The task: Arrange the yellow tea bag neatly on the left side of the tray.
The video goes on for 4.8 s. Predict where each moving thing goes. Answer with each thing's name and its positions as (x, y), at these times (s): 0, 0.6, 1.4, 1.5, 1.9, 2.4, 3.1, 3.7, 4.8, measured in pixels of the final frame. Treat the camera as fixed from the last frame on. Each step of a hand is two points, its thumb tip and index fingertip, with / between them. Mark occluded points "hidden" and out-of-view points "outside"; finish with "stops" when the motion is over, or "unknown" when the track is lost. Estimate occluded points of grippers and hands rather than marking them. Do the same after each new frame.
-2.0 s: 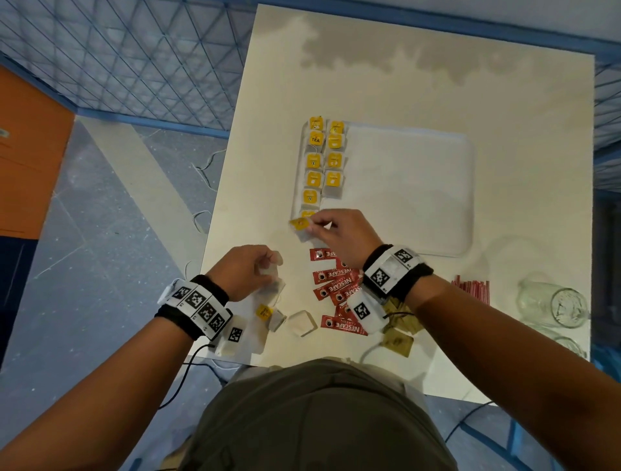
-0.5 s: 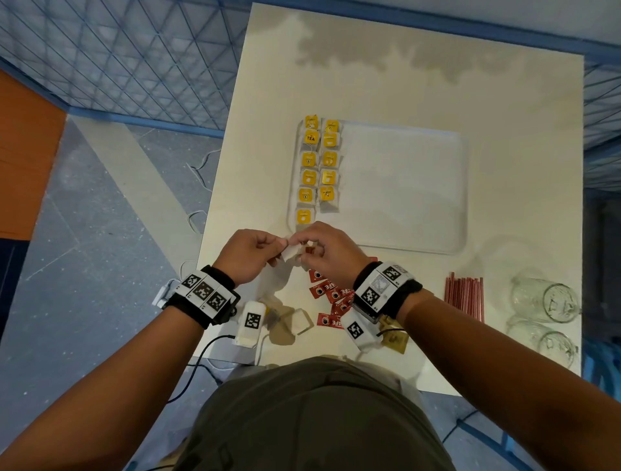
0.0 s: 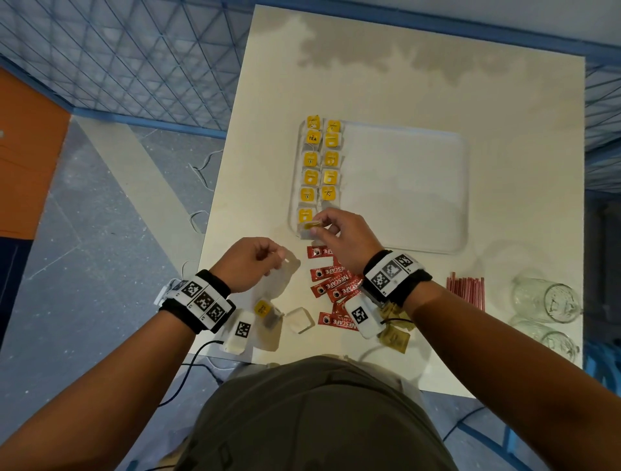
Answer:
yellow tea bag: (311, 226) (326, 211) (323, 217) (324, 212) stops
yellow tea bag: (267, 312) (269, 313) (270, 312) (271, 312) (271, 310) (276, 306) (271, 259) (298, 226) (301, 242)
yellow tea bag: (299, 320) (299, 320) (299, 320) (299, 320) (299, 320) (295, 318) (309, 260) (320, 236) (320, 249)
left hand: (281, 255)/(283, 260) (268, 311)/(273, 299) (265, 304)/(266, 306) (265, 301)/(267, 304) (271, 319)/(281, 298) (272, 308)/(270, 304) (281, 267)/(283, 254) (311, 229)/(314, 229) (318, 247)/(318, 250)
right hand: (314, 227)/(314, 226) (328, 212)/(333, 211) (323, 216)/(335, 211) (313, 230)/(322, 227) (290, 314)/(296, 296) (297, 317)/(293, 309) (306, 263)/(312, 260) (324, 238)/(324, 233) (321, 249)/(320, 246)

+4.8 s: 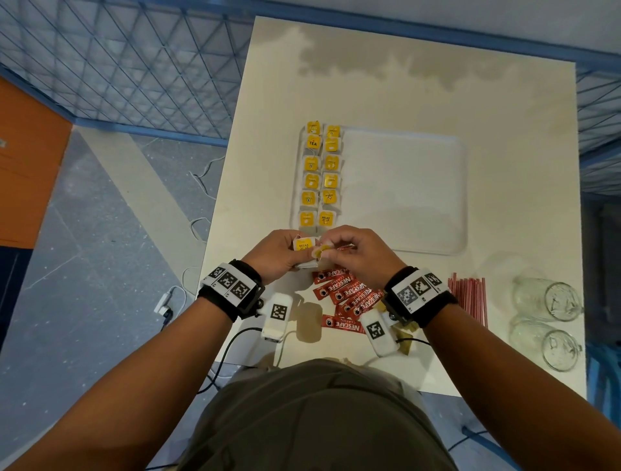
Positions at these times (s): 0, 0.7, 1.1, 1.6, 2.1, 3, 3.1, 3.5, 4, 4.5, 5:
yellow tea bag: (304, 244) (307, 222) (309, 220) (310, 209) (308, 208) (305, 219) (305, 219) (308, 220) stops
yellow tea bag: (322, 251) (327, 224) (326, 221) (330, 211) (331, 207) (327, 220) (330, 221) (330, 223) (327, 222) stops
yellow tea bag: (307, 218) (307, 218) (307, 218) (307, 218) (307, 218) (307, 218) (307, 218) (307, 218) (307, 218) (308, 206) (309, 207)
left hand: (320, 249)/(320, 252) (309, 238)/(309, 219) (309, 232)/(310, 223) (308, 219)/(311, 210) (307, 222)/(311, 205) (301, 229)/(305, 210) (301, 230)/(304, 210) (307, 232)/(306, 213) (307, 227)/(305, 214) (299, 215)/(300, 210) (306, 214)/(304, 216)
right hand: (323, 251)/(322, 248) (326, 228)/(328, 223) (326, 225)/(328, 220) (329, 213)/(327, 209) (332, 210)/(331, 206) (326, 224)/(328, 211) (327, 226)/(331, 213) (328, 229)/(328, 212) (335, 223)/(334, 208) (336, 217)/(335, 206) (331, 219)/(331, 216)

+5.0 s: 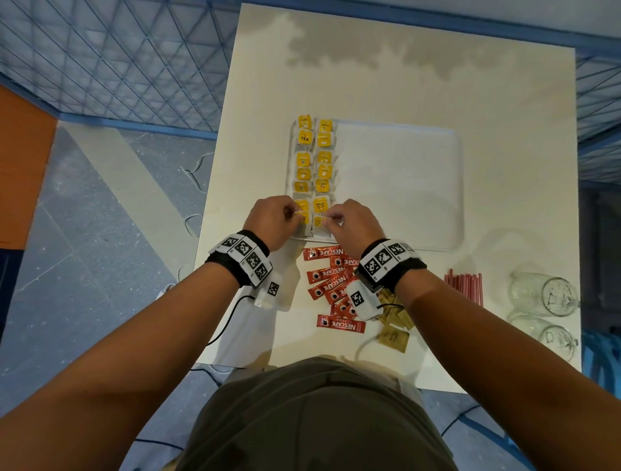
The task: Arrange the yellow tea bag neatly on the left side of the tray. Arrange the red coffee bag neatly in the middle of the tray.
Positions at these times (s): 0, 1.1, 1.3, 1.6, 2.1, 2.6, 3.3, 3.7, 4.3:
red Nescafe coffee sachet: hidden (333, 274) (332, 275) (328, 274) (317, 261) (330, 264) (342, 239) (356, 193) (365, 136)
left hand: (299, 213)/(297, 214) (321, 276)/(318, 267) (321, 282)/(321, 274) (316, 281)/(316, 277) (301, 277)/(301, 272) (319, 268)/(317, 268) (325, 233)/(326, 235) (326, 236)/(325, 240) (321, 259)/(322, 245)
right hand: (325, 217)/(324, 214) (350, 257)/(346, 251) (350, 267)/(348, 253) (353, 270)/(349, 258) (332, 263)/(329, 265) (328, 265)/(339, 277) (360, 247)/(357, 247) (376, 193)/(371, 195) (380, 134)/(377, 139)

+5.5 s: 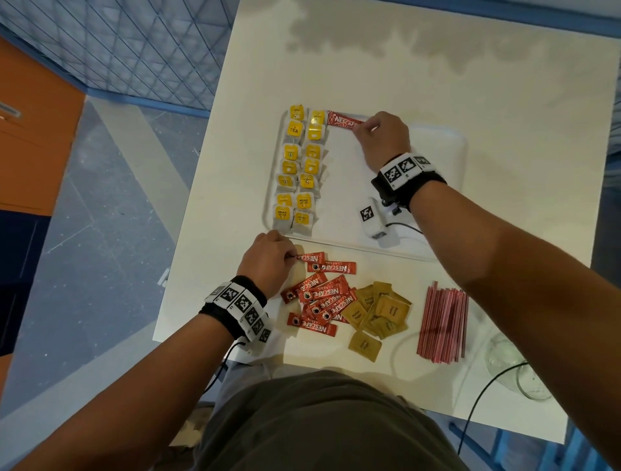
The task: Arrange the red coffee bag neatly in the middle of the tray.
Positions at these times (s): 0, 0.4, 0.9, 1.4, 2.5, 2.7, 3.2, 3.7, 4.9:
red Nescafe coffee sachet: (308, 257) (310, 238) (322, 236) (319, 236) (345, 140) (347, 137) stops
red Nescafe coffee sachet: (332, 267) (332, 267) (332, 267) (332, 267) (334, 267) (334, 268) (334, 269) (332, 260) (329, 237)
left hand: (291, 258)/(293, 257) (300, 253)/(297, 245) (321, 256)/(318, 249) (310, 222)/(312, 222) (315, 262)/(311, 257) (317, 265)/(316, 254) (318, 271)/(319, 260) (318, 268)/(311, 267) (311, 217)/(317, 219)
right hand: (358, 124)/(364, 132) (335, 205)/(336, 209) (327, 236)/(331, 248) (327, 243)/(328, 248) (366, 142)/(362, 151) (368, 138)/(365, 150) (372, 130)/(374, 134) (349, 171)/(355, 179) (331, 237)/(327, 241)

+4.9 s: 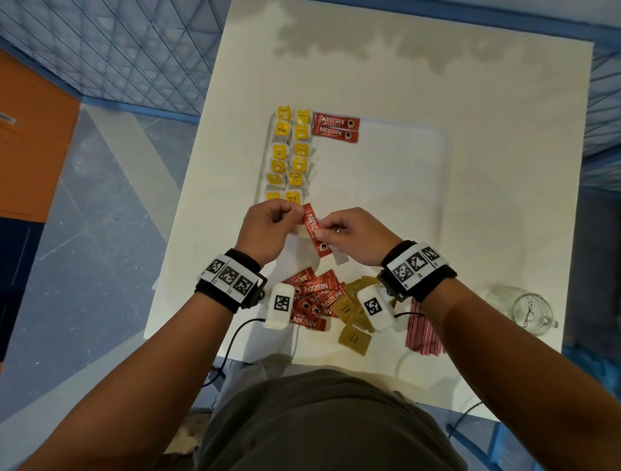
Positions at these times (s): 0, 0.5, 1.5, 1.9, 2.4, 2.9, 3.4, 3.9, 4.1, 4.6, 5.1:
red Nescafe coffee sachet: (315, 230) (313, 201) (333, 144) stops
red Nescafe coffee sachet: (316, 285) (316, 285) (316, 285) (316, 285) (316, 285) (310, 293) (319, 259) (324, 233) (325, 233) (310, 209) (338, 164)
red Nescafe coffee sachet: (299, 279) (299, 279) (299, 279) (298, 283) (294, 280) (291, 284) (305, 258) (311, 238) (312, 236) (300, 221) (305, 218)
left hand: (298, 211)/(304, 213) (287, 200)/(292, 201) (297, 280)/(295, 275) (300, 283)/(300, 279) (291, 283)/(291, 283) (290, 282)/(287, 281) (307, 258)/(305, 249) (316, 229)/(315, 221) (316, 227)/(314, 226) (298, 212)/(300, 211) (303, 206)/(305, 211)
right hand: (318, 231)/(315, 235) (337, 200)/(332, 206) (352, 139)/(350, 154) (339, 151)/(350, 157) (313, 276)/(311, 272) (316, 285)/(318, 284) (317, 250)/(323, 235) (322, 223)/(320, 218) (322, 221)/(320, 217) (331, 227)/(328, 231) (361, 170)/(353, 179)

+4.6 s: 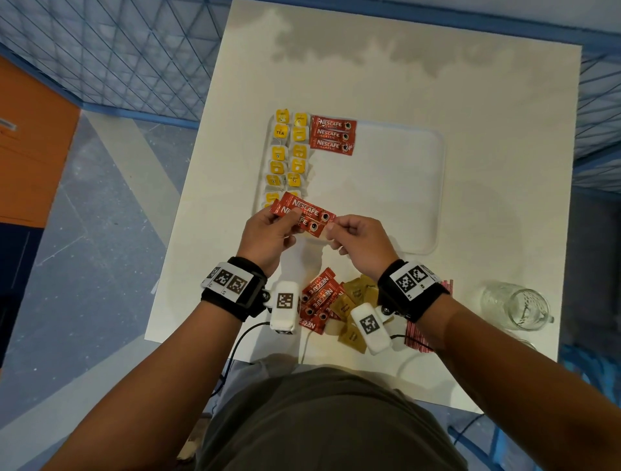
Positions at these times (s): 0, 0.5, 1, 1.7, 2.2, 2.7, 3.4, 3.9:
red Nescafe coffee sachet: (309, 208) (336, 164) (329, 158) stops
red Nescafe coffee sachet: (299, 218) (304, 215) (298, 217) (288, 219) (297, 200) (310, 192) (331, 166) (329, 164)
left hand: (297, 211)/(298, 210) (302, 206)/(303, 210) (291, 206)/(294, 208) (274, 208)/(284, 210) (279, 193)/(293, 190) (289, 193)/(301, 193) (321, 283)/(313, 270) (327, 278)/(318, 277)
right hand: (330, 226)/(327, 229) (358, 170)/(351, 179) (345, 162)/(343, 171) (348, 157)/(349, 171) (314, 194)/(312, 208) (334, 190)/(330, 189) (348, 165)/(346, 172) (344, 163)/(347, 173)

